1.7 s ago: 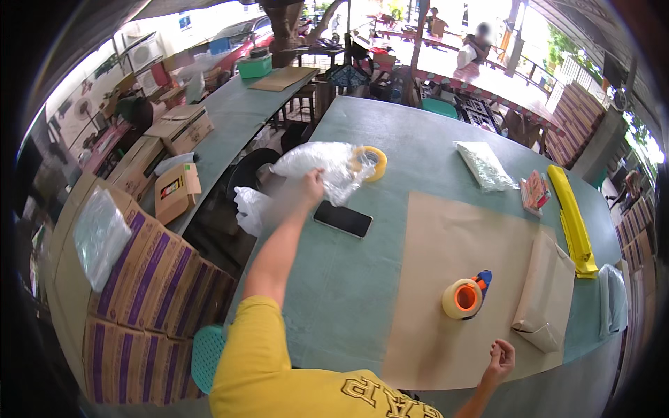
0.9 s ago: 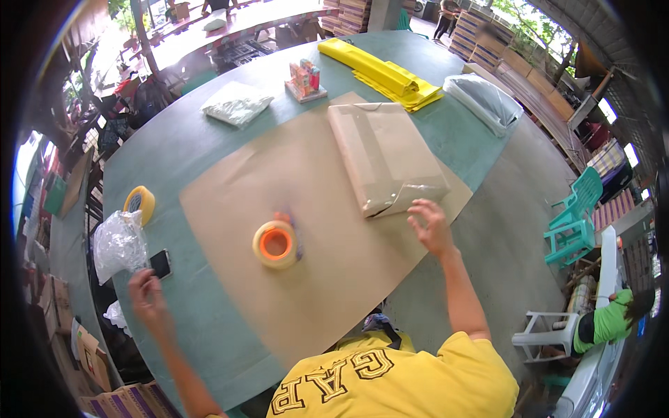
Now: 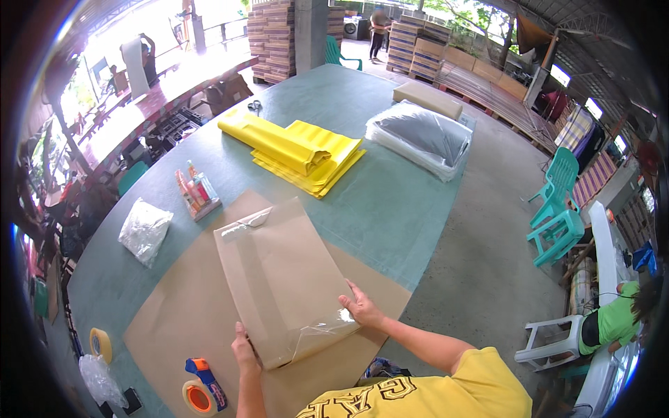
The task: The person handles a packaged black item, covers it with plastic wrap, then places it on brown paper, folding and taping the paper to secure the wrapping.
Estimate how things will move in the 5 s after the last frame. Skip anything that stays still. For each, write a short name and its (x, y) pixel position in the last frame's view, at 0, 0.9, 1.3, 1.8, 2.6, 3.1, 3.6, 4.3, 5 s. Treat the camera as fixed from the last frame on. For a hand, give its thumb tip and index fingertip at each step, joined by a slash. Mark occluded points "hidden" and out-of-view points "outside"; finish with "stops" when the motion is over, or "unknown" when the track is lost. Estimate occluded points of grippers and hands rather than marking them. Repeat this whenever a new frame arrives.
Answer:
brown paper-wrapped parcel: (284, 282) (389, 221) (379, 225) (449, 187) (535, 184) (500, 134) (441, 98) (431, 99) (431, 99)
stack of black sheets in clear plastic bags: (420, 137) (420, 137) (420, 137) (420, 137) (420, 137) (420, 137) (420, 137) (420, 137) (402, 155)
left hand: (237, 323)/(253, 323) (344, 261)/(325, 256) (319, 229)/(321, 229) (412, 178)/(390, 175) (528, 161)/(518, 157) (489, 117)/(479, 113) (424, 90)/(409, 94) (411, 111)/(396, 110) (417, 170)/(408, 195)
right hand: (338, 295)/(344, 279) (409, 194)/(394, 203) (410, 214)/(400, 212) (484, 197)/(476, 192) (550, 204)/(543, 209) (520, 147)/(517, 152) (452, 92)/(443, 94) (447, 92)/(443, 86) (432, 150)/(427, 155)

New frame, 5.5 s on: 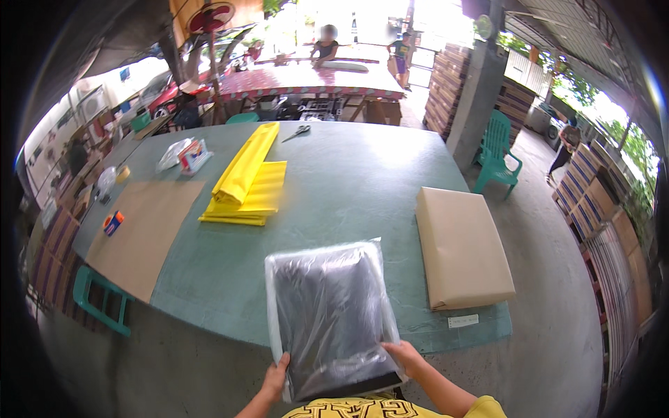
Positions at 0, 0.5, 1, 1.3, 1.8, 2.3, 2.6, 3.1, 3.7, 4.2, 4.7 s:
stack of black sheets in clear plastic bags: (332, 319) (338, 331) (299, 336) (205, 317) (112, 317) (99, 260) (117, 216) (117, 222) (91, 202) (95, 197) (92, 194)
orange and blue tape dispenser: (113, 223) (113, 223) (113, 223) (113, 223) (113, 223) (113, 223) (113, 223) (113, 223) (113, 223) (119, 226) (79, 219)
left hand: (285, 354)/(284, 361) (301, 360)/(298, 364) (275, 388)/(266, 381) (204, 401)/(187, 387) (110, 368)/(117, 367) (87, 294)/(87, 300) (94, 258)/(94, 252) (96, 233)/(104, 213) (88, 224)/(97, 199) (116, 240)/(117, 233) (88, 223)/(86, 215)
right hand: (380, 345)/(378, 347) (387, 356)/(388, 361) (344, 344)/(347, 342) (257, 339)/(261, 323) (136, 325)/(145, 309) (117, 267)/(127, 258) (128, 243)/(144, 235) (116, 237)/(136, 235) (76, 199)/(89, 174) (87, 205)/(96, 175) (87, 198)/(93, 175)

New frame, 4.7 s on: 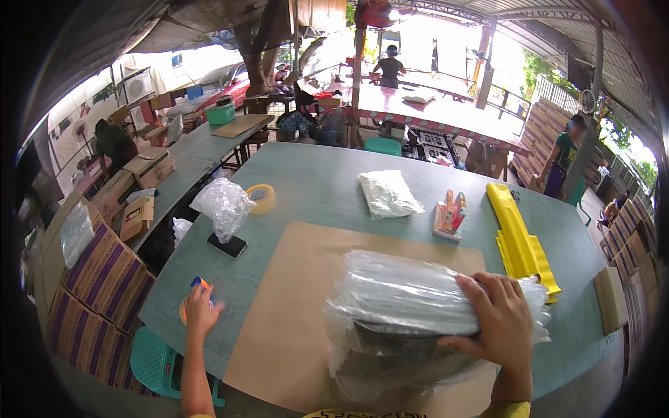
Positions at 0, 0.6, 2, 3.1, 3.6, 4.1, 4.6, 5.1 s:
stack of black sheets in clear plastic bags: (423, 319) (442, 327) (426, 326) (397, 338) (412, 333) (415, 319) (421, 315) (422, 312)
left hand: (222, 308)/(211, 290) (421, 342)/(441, 282) (372, 341)/(350, 295) (331, 361)/(328, 329) (371, 373)/(390, 291) (369, 347)/(384, 276) (363, 339)/(382, 268) (363, 322)/(390, 254)
right hand: (437, 340)/(464, 280) (460, 341)/(472, 291) (479, 350)/(495, 319) (428, 364)/(432, 348) (448, 343)/(442, 332) (333, 381)/(318, 370) (407, 401)/(402, 387) (453, 318)/(499, 264)

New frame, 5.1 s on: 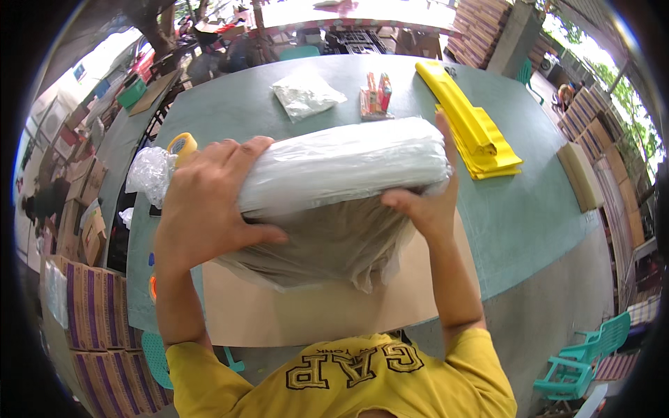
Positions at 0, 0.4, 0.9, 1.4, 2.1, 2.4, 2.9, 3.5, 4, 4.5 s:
stack of black sheets in clear plastic bags: (334, 199) (311, 206) (334, 197) (357, 271) (364, 302) (352, 287) (314, 279) (293, 287) (285, 283) (287, 285)
left hand: (271, 232)/(266, 141) (238, 262)/(230, 213) (272, 249)/(223, 200) (384, 281)/(375, 224) (292, 330)/(281, 262) (262, 298)/(240, 263) (244, 281)/(228, 226) (249, 283)/(221, 267) (243, 284)/(220, 271) (246, 291)/(218, 275)
right hand: (377, 197)/(426, 123) (362, 253)/(380, 216) (352, 266)/(360, 251) (469, 331)/(461, 298) (461, 307)/(476, 268) (452, 299)/(465, 264) (428, 328)/(440, 250) (245, 256)/(226, 229) (249, 249)/(227, 235) (249, 250)/(247, 240)

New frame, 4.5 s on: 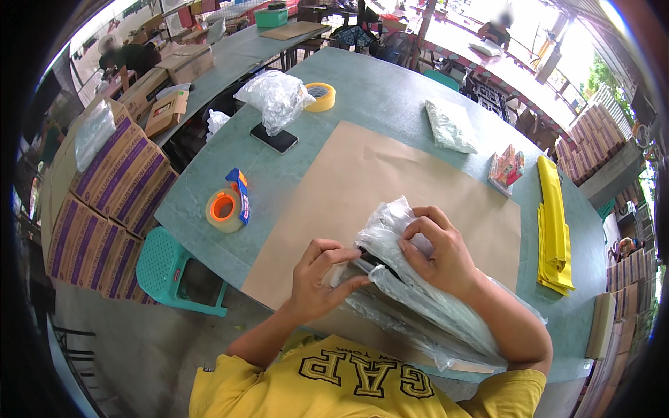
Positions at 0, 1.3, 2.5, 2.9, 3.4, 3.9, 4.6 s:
left hand: (365, 281)/(352, 251) (359, 284)/(346, 268) (363, 267)/(365, 234) (366, 268)/(361, 245) (360, 268)/(362, 236) (365, 273)/(350, 261) (362, 269)/(359, 232)
right hand: (403, 247)/(406, 236) (404, 247)/(409, 246) (400, 258)/(412, 248) (400, 253)/(412, 246) (398, 257)/(412, 249) (399, 253)/(411, 247) (402, 248)/(402, 227)

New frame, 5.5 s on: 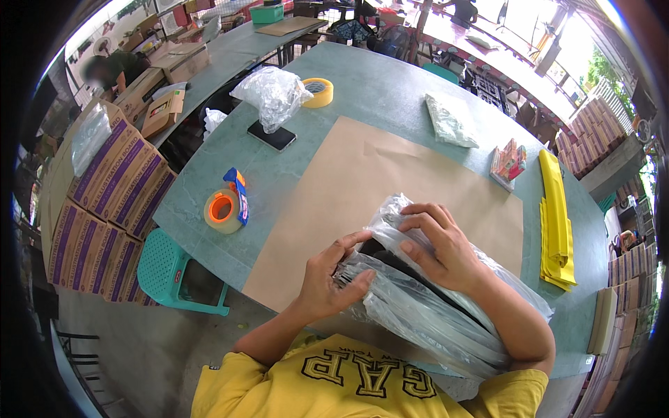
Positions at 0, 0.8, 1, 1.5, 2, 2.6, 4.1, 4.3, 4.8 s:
stack of black sheets in clear plastic bags: (429, 298) (423, 306) (419, 306) (420, 308) (420, 312) (421, 315) (419, 308) stops
left hand: (369, 276)/(362, 236) (349, 282)/(366, 275) (369, 264)/(371, 251) (339, 234)/(338, 234) (385, 267)/(379, 259) (384, 261)/(378, 256) (355, 263)/(346, 252) (348, 270)/(361, 234) (341, 267)/(368, 233)
right hand: (403, 245)/(405, 229) (408, 266)/(403, 227) (409, 266)/(403, 227) (405, 254)/(401, 230) (403, 276)/(398, 234) (404, 273)/(405, 235) (404, 253)/(409, 240) (410, 247)/(413, 237) (412, 245)/(414, 237)

